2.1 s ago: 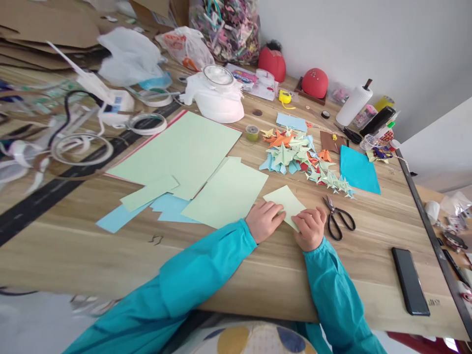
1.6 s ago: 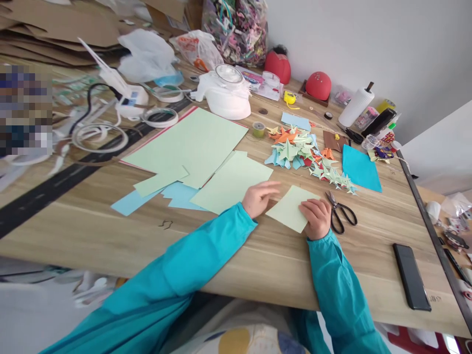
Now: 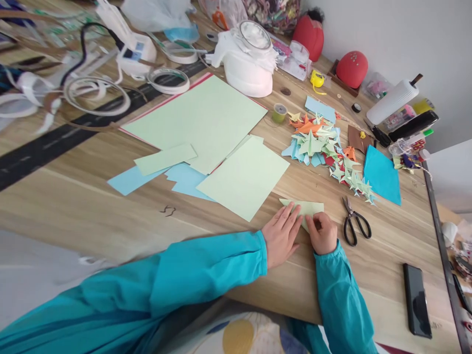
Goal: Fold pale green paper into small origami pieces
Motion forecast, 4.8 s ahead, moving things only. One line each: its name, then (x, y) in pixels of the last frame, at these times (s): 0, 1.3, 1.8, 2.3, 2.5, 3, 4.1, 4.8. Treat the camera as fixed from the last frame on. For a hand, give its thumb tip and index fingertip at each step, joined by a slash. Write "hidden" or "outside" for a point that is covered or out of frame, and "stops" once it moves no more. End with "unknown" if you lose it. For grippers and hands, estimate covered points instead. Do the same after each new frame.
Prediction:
right hand: (308, 216)/(312, 225) (305, 222)/(304, 208) stops

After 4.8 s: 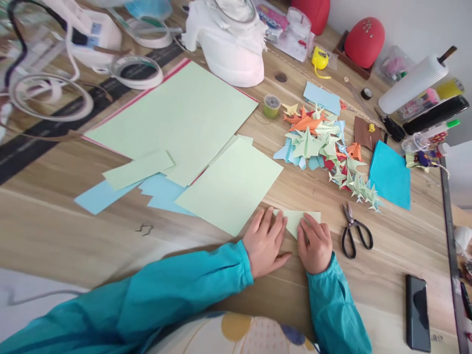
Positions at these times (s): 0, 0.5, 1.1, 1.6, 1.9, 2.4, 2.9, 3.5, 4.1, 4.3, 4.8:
small pale green origami paper: (295, 220) (293, 219) (296, 219) (301, 217) (300, 216) (298, 216) (299, 218) (299, 218) (304, 211) stops
left hand: (291, 252)/(287, 221) (292, 269)/(296, 228) (287, 253)/(298, 226) (289, 238)/(298, 213) (286, 245)/(299, 219) (289, 233)/(291, 201) (289, 249)/(296, 215) (289, 276)/(302, 240) (296, 222)/(296, 206) (300, 223)/(296, 200) (304, 220)/(299, 193)
right hand: (301, 229)/(299, 221) (302, 226)/(299, 221) (304, 225)/(301, 219) (305, 227)/(305, 216) (306, 226)/(306, 216) (306, 225)/(305, 217) (308, 225)/(304, 217) (308, 224)/(304, 217) (283, 235)/(289, 225) stops

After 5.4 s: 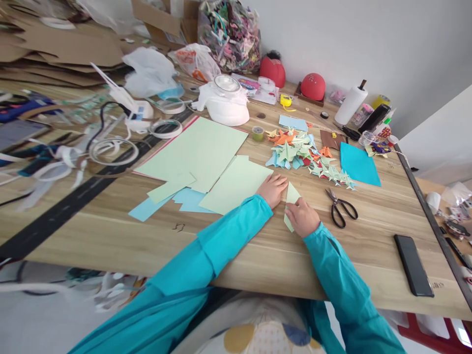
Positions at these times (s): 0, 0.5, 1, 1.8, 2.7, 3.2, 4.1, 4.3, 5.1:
left hand: (280, 191)/(288, 183) (285, 191)/(292, 183) (286, 190)/(292, 184) (284, 191)/(292, 184) (288, 209)/(292, 203) (288, 211)/(291, 206) (292, 214)/(292, 193) (292, 209)/(292, 188) (289, 207)/(293, 199)
right hand: (287, 210)/(286, 206) (286, 193)/(289, 184) (285, 202)/(288, 194) (286, 220)/(285, 217) (292, 194)/(290, 186) (292, 187)/(292, 181) (296, 200)/(302, 201) (299, 196)/(305, 199) (300, 203)/(299, 200)

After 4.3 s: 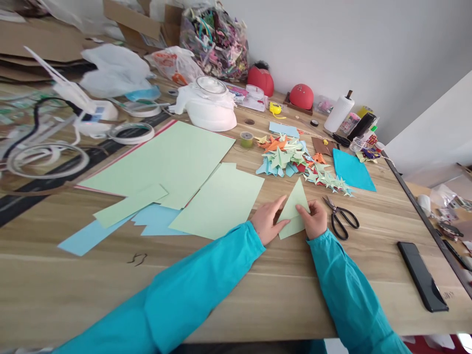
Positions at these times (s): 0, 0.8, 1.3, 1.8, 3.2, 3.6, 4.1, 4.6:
small pale green origami paper: (294, 210) (295, 213) (295, 197) (298, 203) (302, 203) (299, 205) (294, 211) (292, 216)
left hand: (289, 221)/(288, 197) (287, 219)/(291, 210) (285, 212)/(283, 209) (289, 212)/(282, 210) (289, 208)/(283, 218) (291, 219)/(287, 212) (289, 219)/(285, 221) (288, 223)/(285, 221)
right hand: (297, 206)/(304, 209) (299, 214)/(296, 211) (296, 226)/(297, 204) (296, 212)/(311, 200) (297, 211)/(299, 209) (293, 215)/(295, 213) (298, 209)/(291, 219) (295, 212)/(292, 211)

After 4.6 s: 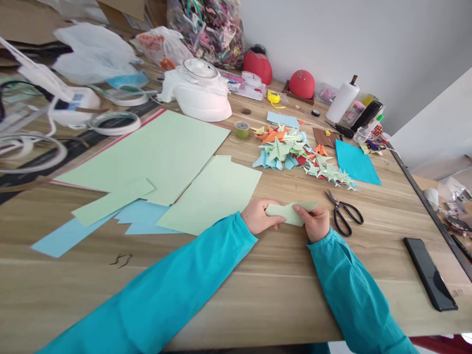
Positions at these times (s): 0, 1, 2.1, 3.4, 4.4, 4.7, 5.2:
small pale green origami paper: (292, 211) (294, 214) (293, 202) (292, 203) (293, 202) (291, 201) (289, 198)
left hand: (287, 219)/(285, 217) (287, 213)/(284, 219) (286, 200)/(287, 207) (289, 212)/(282, 215) (289, 215)/(286, 211) (286, 215)/(284, 208) (288, 211)/(283, 207)
right hand: (295, 207)/(292, 206) (325, 193)/(307, 194) (297, 204)/(300, 216) (284, 219)/(288, 213) (285, 215)/(289, 218) (285, 214)/(290, 219) (290, 211)/(301, 218)

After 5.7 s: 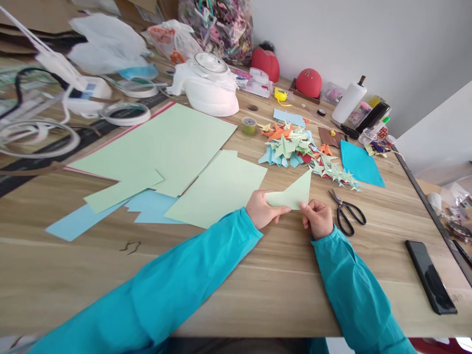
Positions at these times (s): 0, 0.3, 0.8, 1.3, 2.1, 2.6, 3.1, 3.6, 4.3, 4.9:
small pale green origami paper: (294, 195) (294, 195) (298, 200) (299, 198) (304, 195) (302, 192) (293, 194) (290, 195) (287, 194) (290, 200)
left hand: (294, 208)/(289, 206) (294, 208)/(291, 205) (293, 212)/(289, 210) (298, 212)/(291, 202) (293, 200)/(295, 193) (290, 204)/(290, 190) (287, 202)/(292, 202) (289, 206)/(293, 210) (284, 200)/(288, 206) (290, 206)/(294, 206)
right hand: (300, 202)/(307, 216) (294, 211)/(302, 215) (290, 216)/(293, 216) (293, 213)/(299, 218) (303, 206)/(308, 215) (307, 200)/(307, 210) (308, 197)/(301, 207) (296, 209)/(289, 210) (311, 203)/(306, 205) (295, 210)/(291, 212)

